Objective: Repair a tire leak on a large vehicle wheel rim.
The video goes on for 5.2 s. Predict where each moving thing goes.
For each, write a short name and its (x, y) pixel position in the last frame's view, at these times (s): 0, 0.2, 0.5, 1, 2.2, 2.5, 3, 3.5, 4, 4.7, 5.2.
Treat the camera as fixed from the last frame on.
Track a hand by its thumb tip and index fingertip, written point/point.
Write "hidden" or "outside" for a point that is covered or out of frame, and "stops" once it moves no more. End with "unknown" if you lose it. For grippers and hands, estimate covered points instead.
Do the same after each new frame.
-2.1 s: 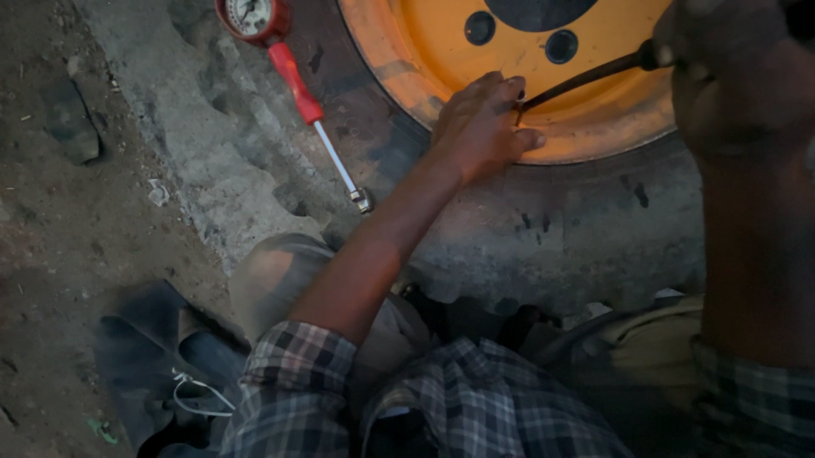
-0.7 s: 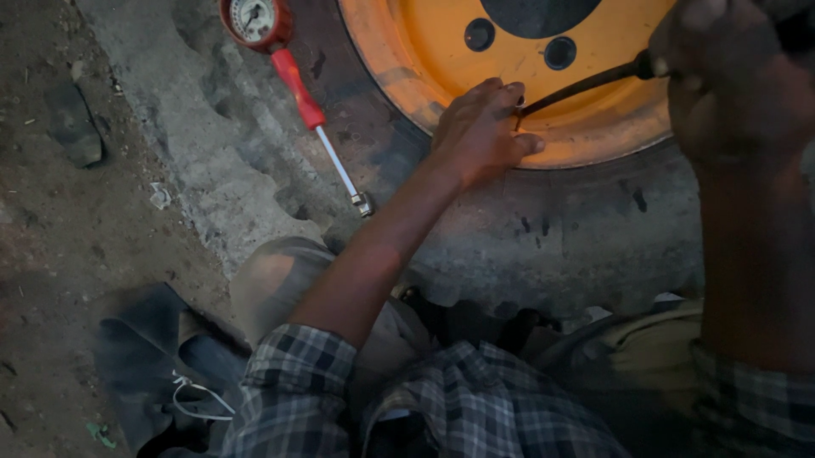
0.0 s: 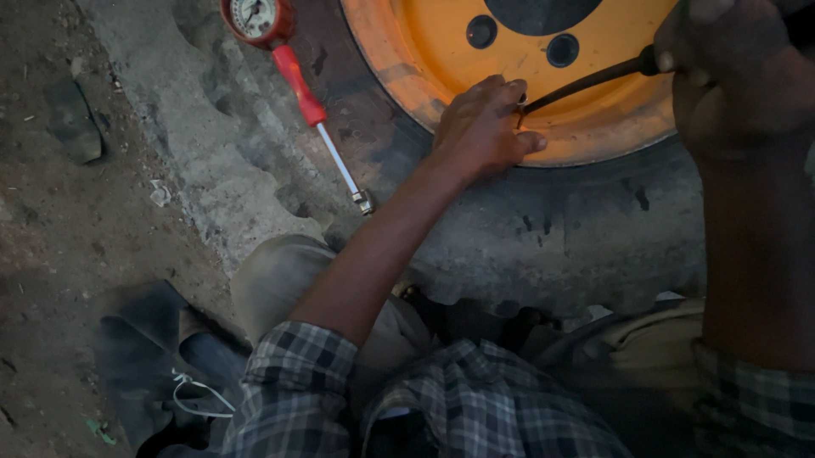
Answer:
right hand: (682, 47)/(688, 8) (685, 42)/(693, 2) (675, 37)/(679, 3) (691, 53)/(675, 22) (705, 56)/(681, 30) (694, 58)/(675, 19) (688, 55)/(680, 19) (697, 58)/(678, 19) (692, 53)/(674, 17) (690, 41)/(693, 7) (685, 43)/(683, 9)

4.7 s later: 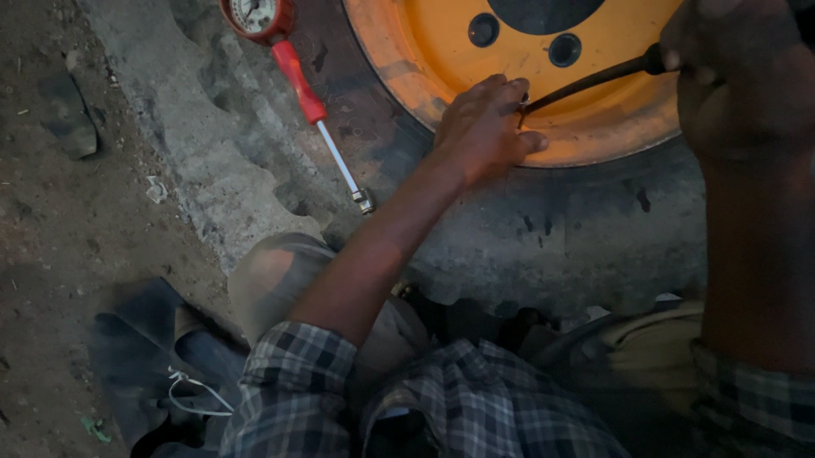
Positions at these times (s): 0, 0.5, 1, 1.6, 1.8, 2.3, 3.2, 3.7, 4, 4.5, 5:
right hand: (696, 41)/(700, 6) (691, 42)/(690, 8) (682, 47)/(681, 24) (685, 52)/(677, 21) (684, 55)/(674, 22) (697, 43)/(708, 8) (683, 55)/(676, 26) (710, 54)/(685, 25) (684, 42)/(698, 4) (691, 37)/(693, 1) (683, 45)/(680, 46)

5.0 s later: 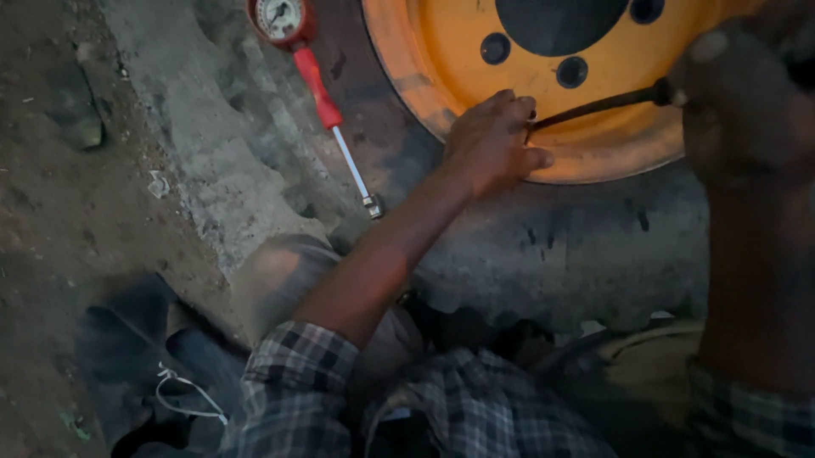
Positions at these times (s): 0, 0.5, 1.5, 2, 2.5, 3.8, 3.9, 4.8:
right hand: (682, 78)/(680, 78) (682, 78)/(683, 80) (689, 74)/(687, 70) (685, 85)/(682, 69) (687, 99)/(685, 70) (686, 86)/(685, 60) (708, 91)/(686, 85) (689, 78)/(688, 54)

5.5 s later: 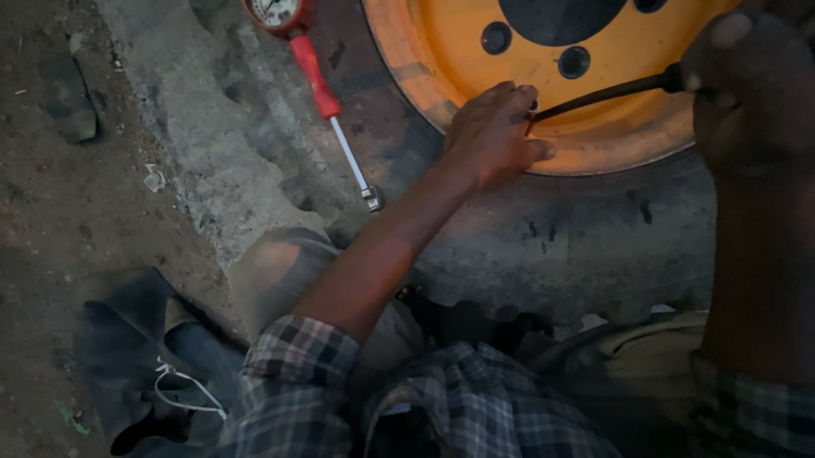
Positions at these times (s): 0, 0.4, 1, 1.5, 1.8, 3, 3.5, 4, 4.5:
black air hose inflator wand: (672, 79) (668, 79) (665, 77) (665, 77) (666, 74) (690, 79) stops
left hand: (550, 151)/(531, 105) (549, 152)/(530, 104) (548, 149)/(529, 102) (546, 148)/(527, 93) (548, 147)/(528, 87) (559, 154)/(539, 117) (558, 154)/(540, 109) stops
right hand: (699, 63)/(704, 40) (696, 70)/(692, 64) (683, 61)/(688, 52) (682, 67)/(684, 64) (705, 63)/(711, 37) (744, 82)/(722, 55) (754, 51)/(726, 53) (738, 74)/(721, 72) (745, 78)/(721, 71)

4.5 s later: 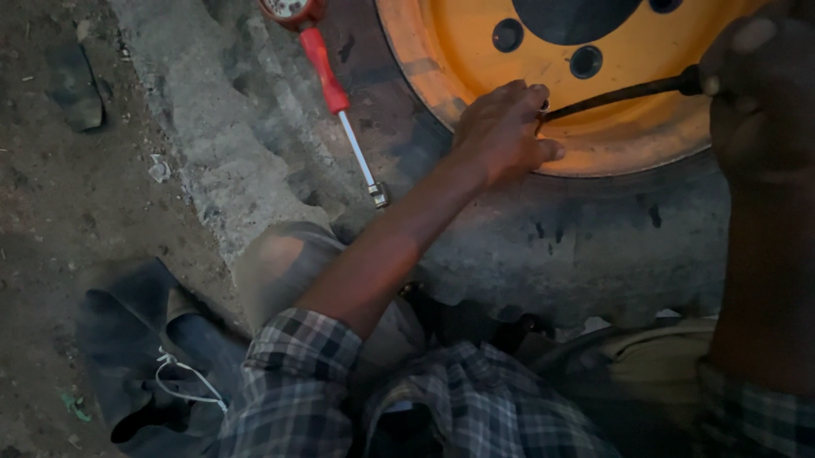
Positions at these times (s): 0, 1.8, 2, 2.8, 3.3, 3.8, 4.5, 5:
red-handled tire pressure gauge: (320, 60) (320, 60) (320, 60) (750, 129) (591, 156) (574, 143) (667, 69) (694, 92)
black air hose inflator wand: (689, 81) outside outside stops
left hand: (559, 149)/(543, 103) (574, 121)/(578, 95) (588, 129)/(591, 101) (590, 86)/(599, 63) (679, 78)/(663, 55) (685, 81)/(660, 62) (605, 144)/(593, 136) (736, 107)/(703, 108)
right hand: (741, 80)/(718, 73) (666, 128)/(693, 86) (432, 90)/(458, 43) (799, 88)/(772, 75) (628, 127)/(653, 106) (611, 129)/(642, 116) (725, 61)/(746, 31) outside

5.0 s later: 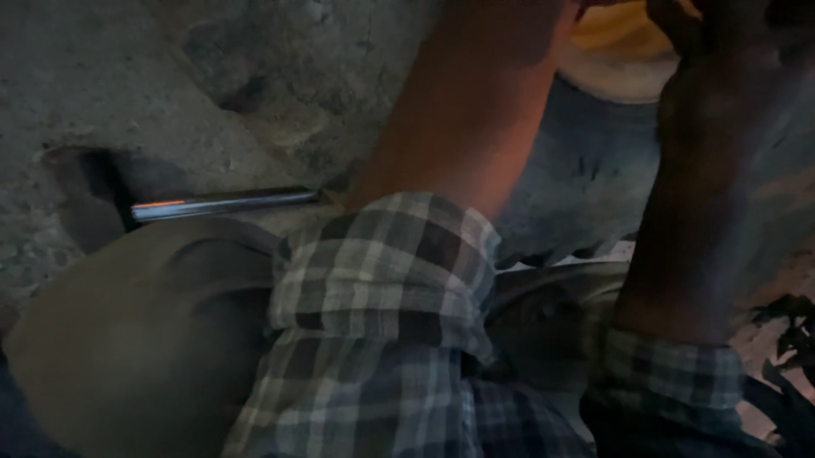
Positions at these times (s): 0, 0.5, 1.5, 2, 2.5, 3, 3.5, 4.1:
red-handled tire pressure gauge: (724, 18) (787, 51) outside hidden hidden hidden hidden hidden
left hand: (595, 63)/(561, 61) (583, 49)/(543, 50) outside unknown
right hand: outside (697, 51)/(710, 32) unknown

